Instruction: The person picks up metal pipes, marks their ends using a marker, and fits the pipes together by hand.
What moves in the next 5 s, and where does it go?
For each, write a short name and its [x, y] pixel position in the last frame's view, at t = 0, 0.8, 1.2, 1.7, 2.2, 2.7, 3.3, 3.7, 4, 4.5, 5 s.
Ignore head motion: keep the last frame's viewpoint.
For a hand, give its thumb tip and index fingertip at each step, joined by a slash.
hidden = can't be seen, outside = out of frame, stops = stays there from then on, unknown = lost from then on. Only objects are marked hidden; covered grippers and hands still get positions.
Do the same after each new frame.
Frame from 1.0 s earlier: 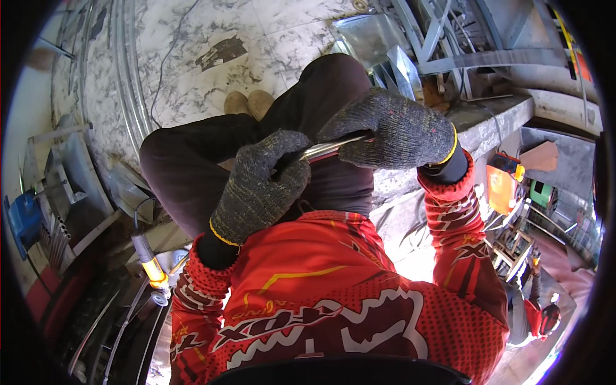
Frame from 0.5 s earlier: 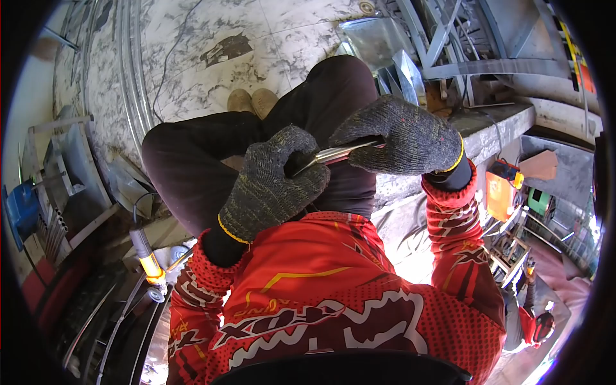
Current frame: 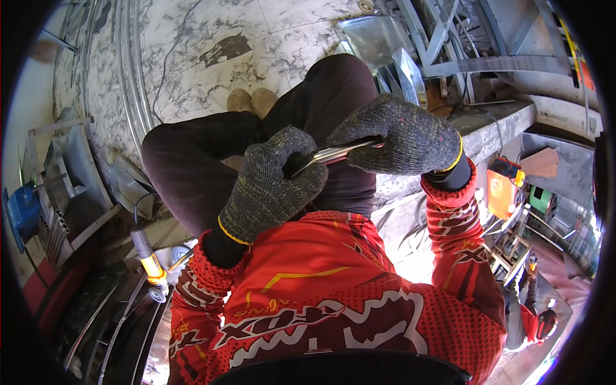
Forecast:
left hand: [320, 166]/[311, 154] [320, 171]/[309, 158] [320, 173]/[308, 155] [317, 173]/[310, 155] [302, 170]/[309, 153] [321, 169]/[310, 153] stops

